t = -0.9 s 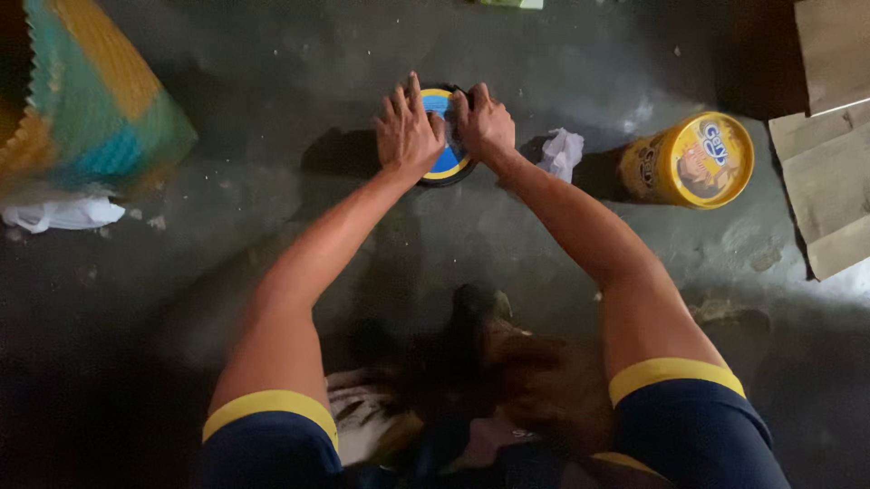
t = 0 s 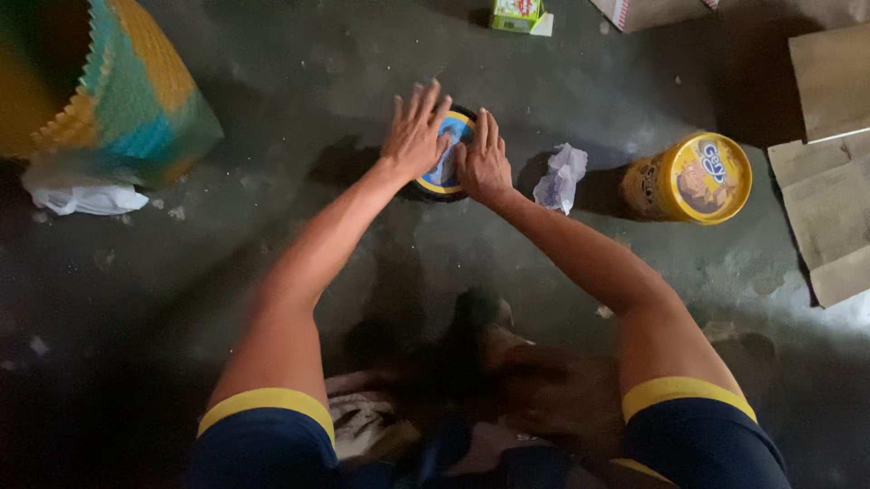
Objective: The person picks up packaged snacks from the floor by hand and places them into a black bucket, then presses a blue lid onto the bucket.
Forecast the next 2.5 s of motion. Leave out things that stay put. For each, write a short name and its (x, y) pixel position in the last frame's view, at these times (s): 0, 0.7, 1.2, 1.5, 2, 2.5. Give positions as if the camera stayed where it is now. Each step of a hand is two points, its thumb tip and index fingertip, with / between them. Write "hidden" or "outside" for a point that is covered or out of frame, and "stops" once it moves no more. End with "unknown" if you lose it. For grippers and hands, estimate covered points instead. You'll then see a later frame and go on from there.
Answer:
right hand: (458, 147)/(483, 110) (450, 131)/(455, 91) (449, 133)/(452, 100) (457, 125)/(458, 87) (457, 138)/(478, 103) (456, 137)/(470, 98)

